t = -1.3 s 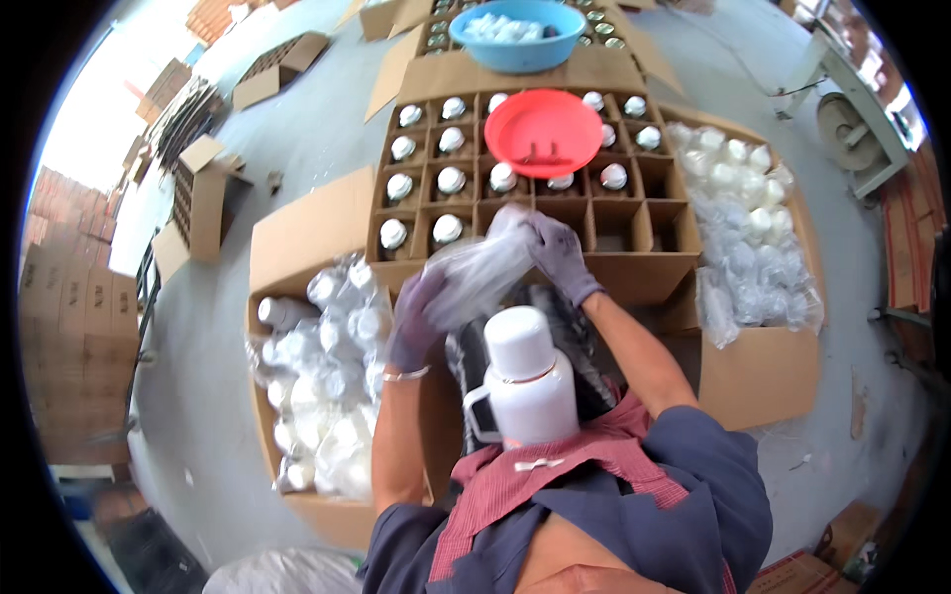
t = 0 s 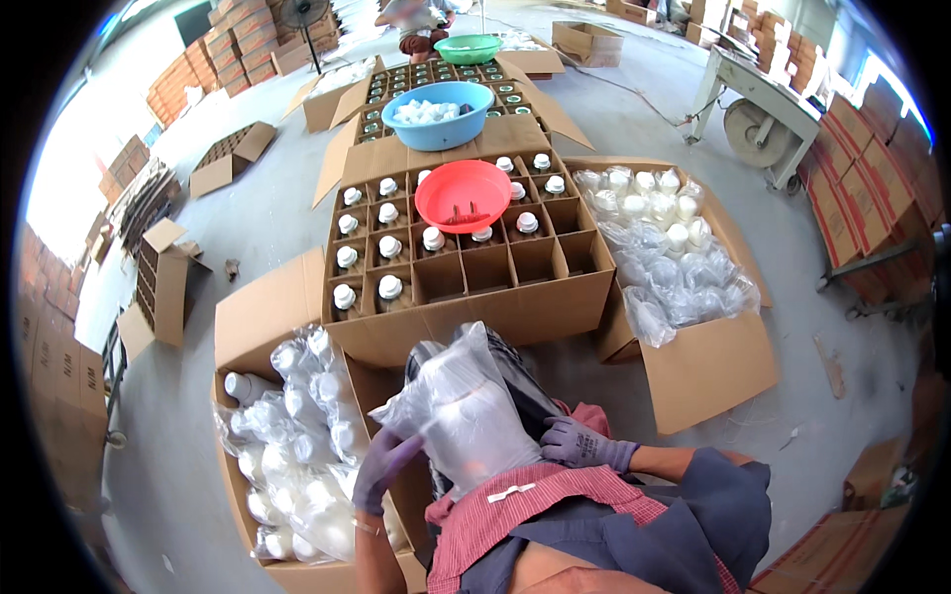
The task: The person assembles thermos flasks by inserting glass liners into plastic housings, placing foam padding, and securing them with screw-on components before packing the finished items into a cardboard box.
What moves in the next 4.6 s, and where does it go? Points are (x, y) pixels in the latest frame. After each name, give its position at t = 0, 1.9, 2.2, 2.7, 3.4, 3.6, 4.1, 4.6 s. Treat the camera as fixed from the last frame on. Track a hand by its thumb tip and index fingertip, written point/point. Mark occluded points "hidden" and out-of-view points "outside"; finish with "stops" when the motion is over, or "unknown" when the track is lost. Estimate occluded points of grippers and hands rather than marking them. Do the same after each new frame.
white thermos housing with handle: (253, 389) (237, 399) (227, 338) (401, 258) (493, 389) (473, 377) (477, 401) (468, 410)
white thermos cup lid: (236, 385) (231, 391) (211, 385) (356, 386) (450, 185) (466, 183) stops
white round thermos base with black center: hidden hidden hidden (427, 187) (479, 334) (470, 315) (464, 345) (452, 355)
left hand: (419, 445)/(425, 439) (243, 390)/(220, 400) (233, 389)/(195, 401) (330, 391)/(361, 376) (442, 222)/(432, 209) (430, 322)/(443, 313) (417, 359)/(436, 353) (390, 364)/(405, 348)
right hand: (551, 462)/(541, 455) (338, 354)/(329, 345) (334, 342)/(322, 316) (453, 230)/(450, 215) (491, 376)/(488, 361) (478, 364)/(483, 354) (492, 376)/(482, 366) (492, 352)/(486, 336)

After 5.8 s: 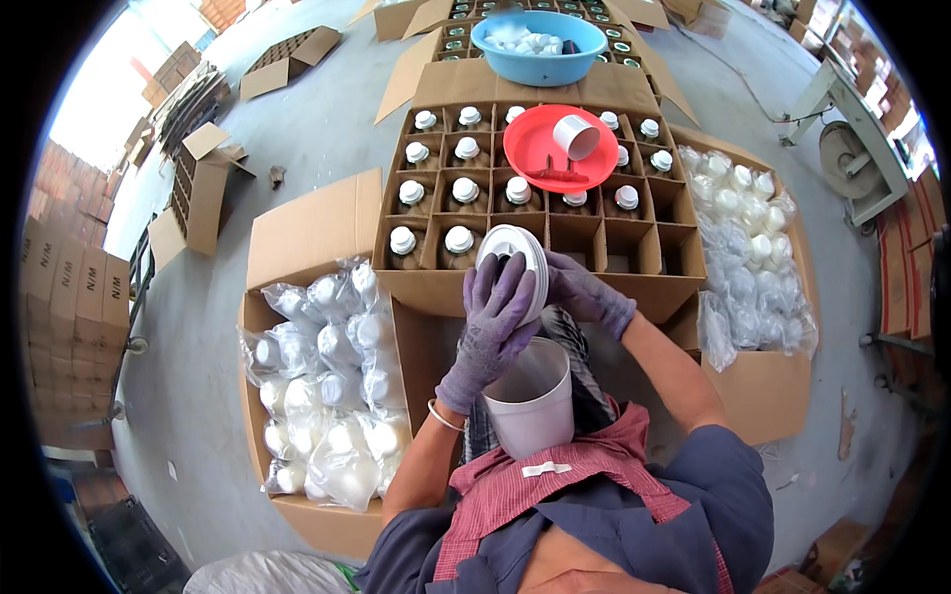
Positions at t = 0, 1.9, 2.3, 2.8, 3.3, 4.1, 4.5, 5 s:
white thermos housing with handle: (529, 401) (490, 402) (505, 402) (504, 382) (496, 360) (551, 407) stops
white round thermos base with black center: (513, 273) (571, 251) (571, 251) (571, 251) (571, 251) (514, 259) (515, 262) (545, 321)
glass liner with white stopper: (459, 244) (510, 377) (520, 371) (539, 309) (582, 360) (542, 385) stops
left hand: (535, 319)/(527, 269) (479, 421)/(473, 387) (478, 389)/(490, 363) (472, 390)/(482, 369) (406, 362)/(413, 346) (490, 256)/(525, 245) (469, 253)/(517, 237) (545, 366)/(556, 316)
right hand: (530, 276)/(516, 241) (543, 455)/(533, 356) (543, 448)/(510, 348) (533, 381)/(530, 273) (552, 400)/(573, 324) (522, 268)/(518, 230) (533, 284)/(532, 234) (561, 306)/(542, 300)

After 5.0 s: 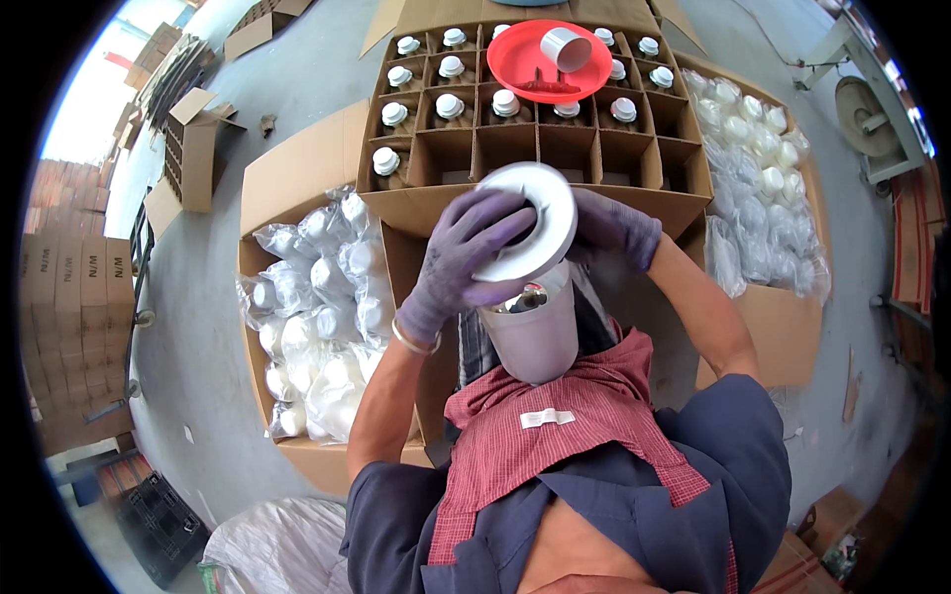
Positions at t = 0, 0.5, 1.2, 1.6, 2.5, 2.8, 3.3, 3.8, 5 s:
white thermos housing with handle: (530, 327) (537, 339) (571, 354) (579, 346) (562, 302) (507, 287) (465, 291) (449, 244) (436, 126)
white thermos cup lid: (565, 50) (565, 50) (565, 50) (565, 50) (565, 50) (565, 50) (565, 50) (564, 44) (528, 230)
white round thermos base with black center: (519, 223) (532, 295) (627, 330) (631, 329) (621, 274) (552, 243) (485, 249) (447, 184) (377, 53)
left hand: (526, 277)/(533, 220) (538, 348)/(537, 283) (524, 338)/(537, 341) (537, 346)/(541, 315) (504, 277)/(521, 274) (438, 261)/(451, 261) (417, 293)/(417, 282) (414, 261)/(428, 249) (414, 198)/(427, 161)
right hand: (542, 211)/(523, 208) (516, 267)/(497, 264) (631, 320)/(619, 291) (624, 297)/(599, 277) (610, 264)/(598, 207) (557, 313)/(516, 218) (545, 89)/(545, 87) (553, 60)/(554, 25) (572, 183)/(495, 243)

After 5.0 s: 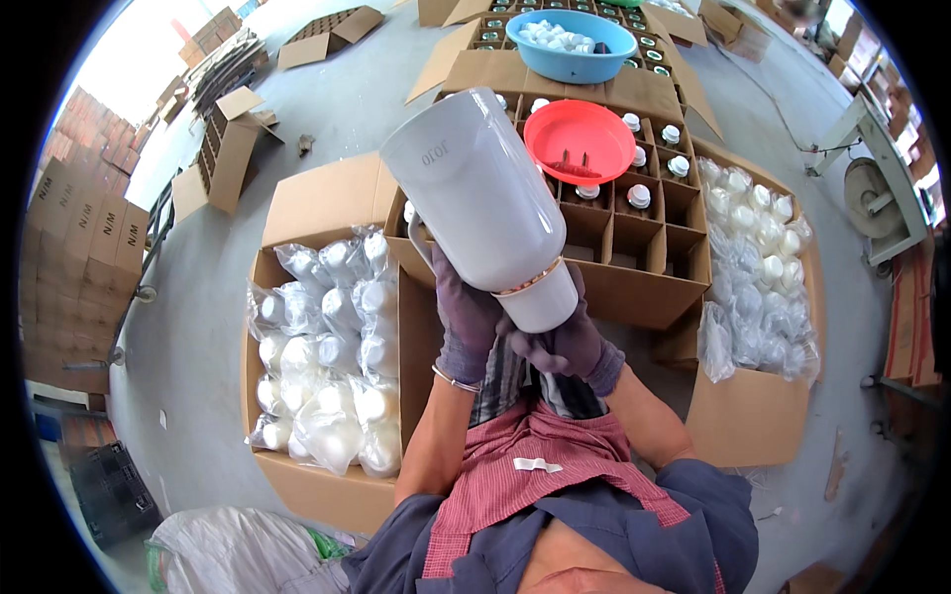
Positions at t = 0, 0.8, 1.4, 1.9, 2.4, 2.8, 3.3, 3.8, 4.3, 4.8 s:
white thermos housing with handle: (475, 193) (453, 207) (475, 348) (464, 345) (468, 366) (470, 340) (479, 347) (514, 396) (494, 384) (529, 367)
white thermos cup lid: (539, 298) (524, 272) (435, 395) hidden hidden hidden (427, 270) (513, 317) (502, 304) (537, 292)
white round thermos base with black center: (435, 114) (402, 161) (498, 311) (493, 318) (512, 359) (526, 332) hidden hidden hidden hidden
red two-pronged wrench: (574, 168) (574, 168) (561, 247) (544, 335) (556, 381) (560, 330) (576, 165) (587, 158) stops
left hand: (443, 253)/(459, 221) (439, 265)/(452, 240) (432, 322)/(442, 319) (448, 312)/(464, 310) (461, 326)/(474, 333) (412, 309)/(414, 308) (470, 310)/(472, 289) (513, 375)/(504, 322) (493, 350)/(481, 295) (547, 283)/(539, 263)
right hand: (584, 261)/(507, 306) (533, 281)/(530, 260) (573, 159)/(571, 140) (538, 319)/(521, 312) (547, 367)/(534, 359) (535, 308)/(537, 331) (578, 174)/(580, 170) (717, 240)/(719, 235) (690, 236)/(684, 245) (706, 230)/(707, 230)

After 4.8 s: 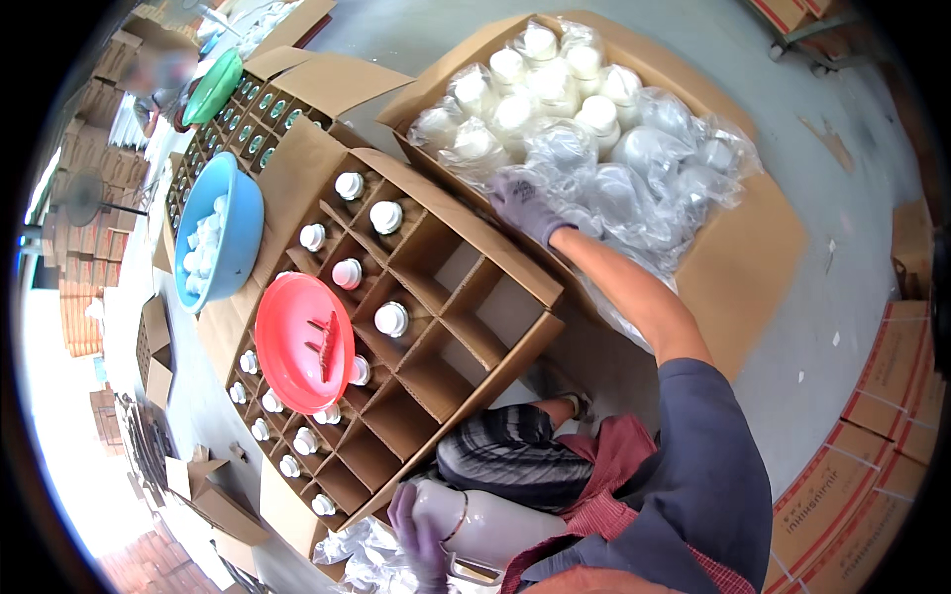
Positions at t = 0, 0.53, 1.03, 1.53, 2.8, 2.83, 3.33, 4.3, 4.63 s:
white thermos housing with handle: (498, 532) (512, 528) (531, 533) (531, 533) (519, 561) (514, 559) outside (331, 572) hidden
white thermos cup lid: (432, 509) (447, 507) (480, 509) (480, 509) (464, 548) (464, 546) outside (325, 573) hidden
clear plastic bag: (435, 128) (429, 140) (283, 345) (438, 466) (499, 561) (498, 559) outside (329, 572) hidden
cardboard box of bagged thermoses: (357, 557) (357, 557) (357, 557) (357, 557) (357, 557) (357, 557) (357, 557) (415, 542) (449, 574)
left hand: (425, 517)/(408, 490) (429, 515)/(424, 491) (393, 385)/(325, 372) (402, 522)/(406, 502) (494, 579)/(474, 565) (498, 580)/(482, 569) outside/(493, 592) (350, 574)/(345, 569) (579, 555)/(579, 547)
right hand: (488, 195)/(490, 187) (420, 120)/(428, 123) (190, 258)/(188, 241) (488, 424)/(468, 406) (579, 558)/(525, 537) (580, 561)/(530, 528) outside/(456, 591) (269, 430)/(284, 434) (397, 528)/(375, 521)

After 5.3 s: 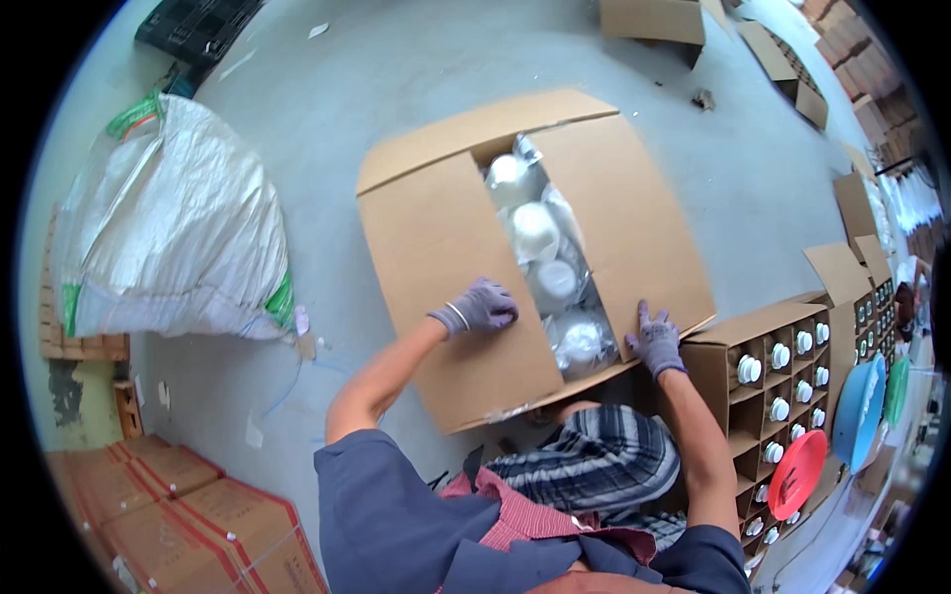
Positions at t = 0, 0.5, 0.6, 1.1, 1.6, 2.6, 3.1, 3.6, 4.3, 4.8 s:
cardboard box of bagged thermoses: (532, 260) (520, 256) (550, 265) (537, 271) (527, 210) (541, 202) (532, 163) (622, 224) (717, 541) (717, 541)
left hand: (501, 317)/(507, 316) (304, 190)/(324, 180) (342, 196)/(365, 181) (407, 286)/(384, 253) (363, 158)/(344, 151) (565, 382)/(584, 361) (526, 170)/(531, 141) (638, 296)/(639, 285) (685, 548)/(693, 547) (673, 564)/(685, 567)
right hand: (628, 340)/(645, 303) (620, 337)/(638, 301) (634, 352)/(653, 319) (630, 344)/(645, 320) (587, 234)/(607, 215) (661, 261)/(654, 276) (774, 281)/(753, 249) (656, 550)/(661, 534) (623, 583)/(622, 586) (615, 560)/(615, 557)

